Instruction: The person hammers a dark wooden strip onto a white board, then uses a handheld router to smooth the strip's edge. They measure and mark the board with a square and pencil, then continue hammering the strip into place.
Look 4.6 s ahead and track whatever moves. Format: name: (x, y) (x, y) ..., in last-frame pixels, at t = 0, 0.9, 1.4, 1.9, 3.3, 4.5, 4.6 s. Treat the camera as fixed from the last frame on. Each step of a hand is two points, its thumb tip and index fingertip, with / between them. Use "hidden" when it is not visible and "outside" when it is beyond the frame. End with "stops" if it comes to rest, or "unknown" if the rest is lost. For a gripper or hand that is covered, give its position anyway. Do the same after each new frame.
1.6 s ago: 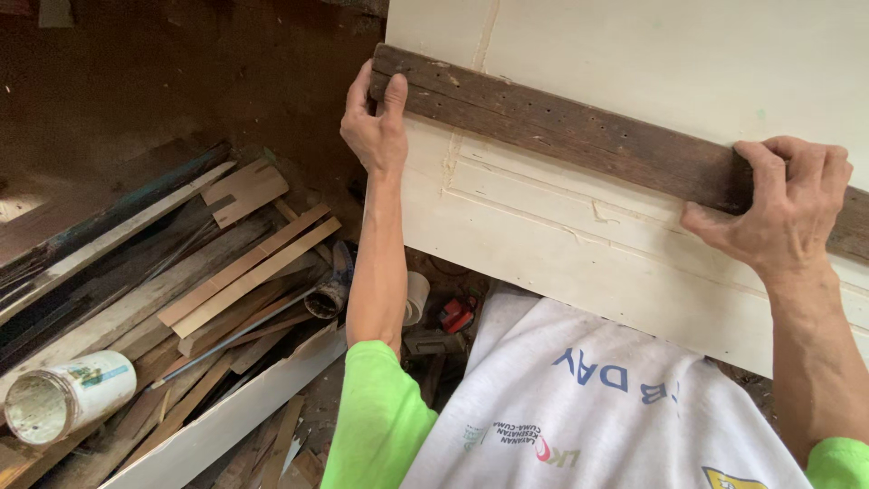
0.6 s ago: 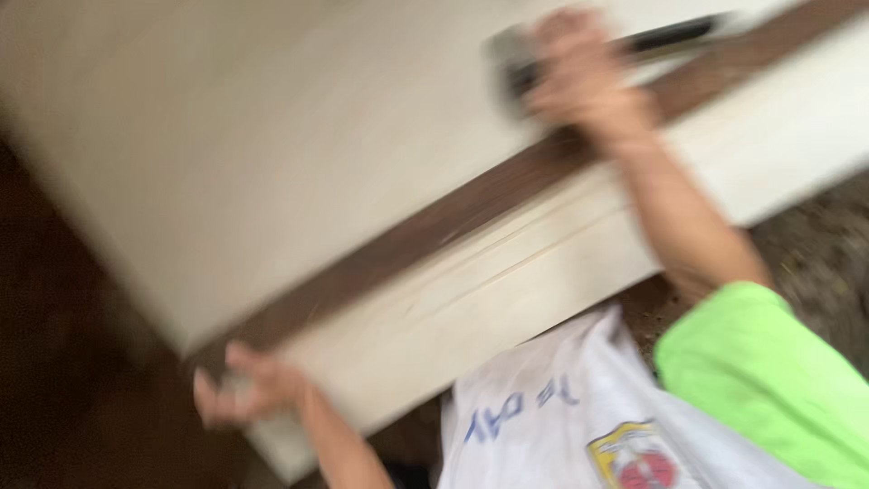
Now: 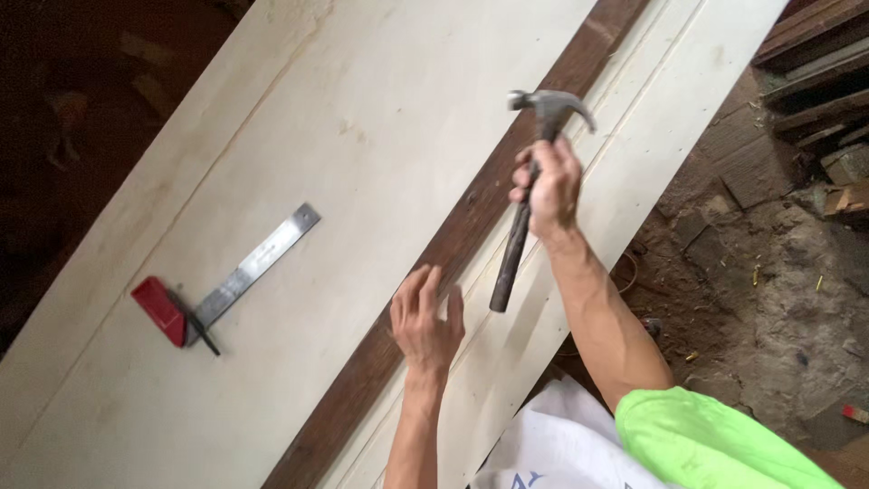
long dark wooden strip: (466, 228) (466, 228) (466, 228) (466, 228) outside outside outside
claw hammer: (534, 183) (584, 160) (552, 167) (273, 466) outside outside outside
left hand: (452, 290)/(433, 270) (493, 222)/(463, 199) (508, 240)/(475, 213) outside outside stops
right hand: (538, 149)/(531, 153) (607, 118)/(598, 116) (541, 172)/(541, 135) (282, 455)/(242, 464) outside outside outside

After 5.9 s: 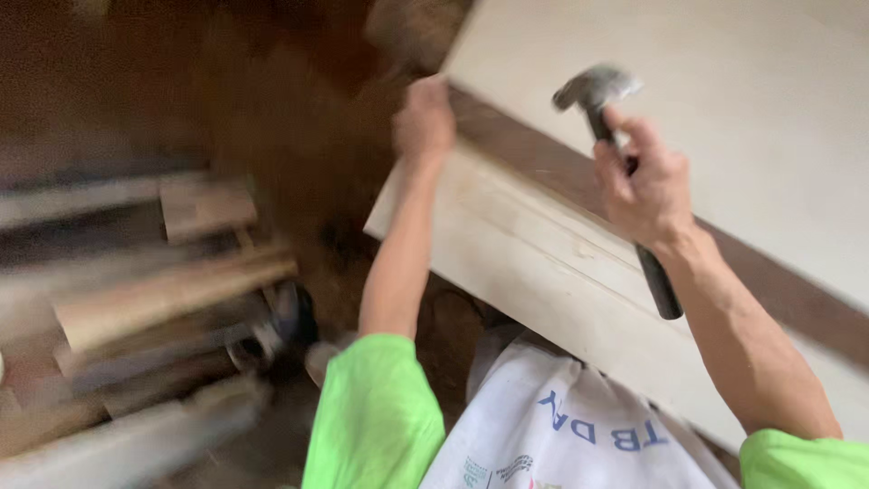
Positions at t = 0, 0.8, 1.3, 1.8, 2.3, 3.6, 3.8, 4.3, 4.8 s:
long dark wooden strip: (706, 244) (706, 244) (706, 244) (706, 244) (706, 244) outside outside outside outside
claw hammer: (629, 183) outside outside outside outside outside outside outside outside
left hand: (437, 84)/(430, 86) outside outside outside outside outside outside outside outside
right hand: (610, 156)/(617, 126) outside outside outside outside outside outside outside outside

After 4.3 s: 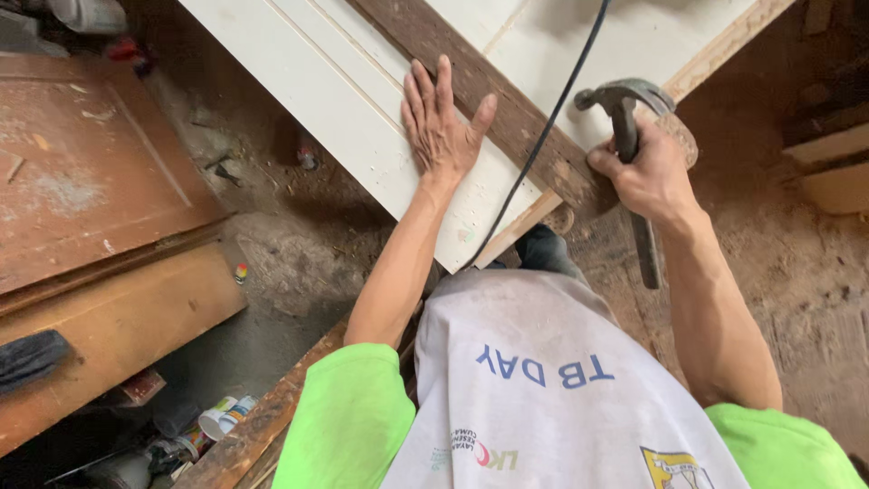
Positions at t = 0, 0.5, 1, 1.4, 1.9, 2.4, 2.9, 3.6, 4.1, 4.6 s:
long dark wooden strip: (496, 109) (498, 149) outside stops
claw hammer: (633, 177) (601, 248) (578, 241) (577, 171) outside outside outside outside outside outside
silver corded handheld router: outside outside outside outside outside outside outside (310, 123) (286, 99) (396, 8)
left hand: (492, 102)/(439, 54) (498, 87)/(464, 45) (500, 80)/(463, 30) (501, 92)/(468, 40) (497, 92)/(466, 52) (569, 156)/(526, 146) (548, 156)/(522, 164) (346, 126)/(276, 63) (386, 72)/(297, 8) (557, 7)/outside
right hand: (596, 157)/(606, 144) (600, 214)/(611, 208) (586, 207)/(581, 186) (582, 130)/(593, 77) outside outside outside (396, 160)/(356, 56) outside (496, 96)/(465, 11)

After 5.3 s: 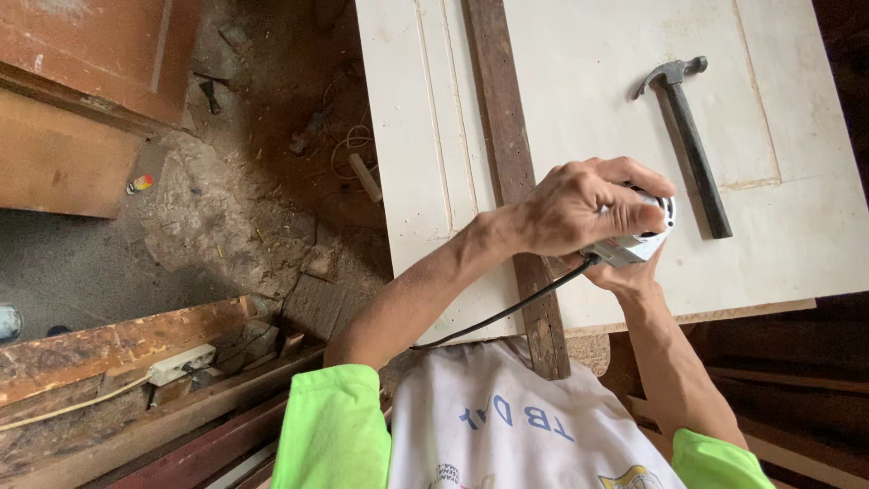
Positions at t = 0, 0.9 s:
silver corded handheld router: (625, 228) (630, 199)
left hand: (648, 235)/(653, 230) (518, 140)/(497, 110)
right hand: (576, 246)/(605, 196) (573, 207)/(617, 177)

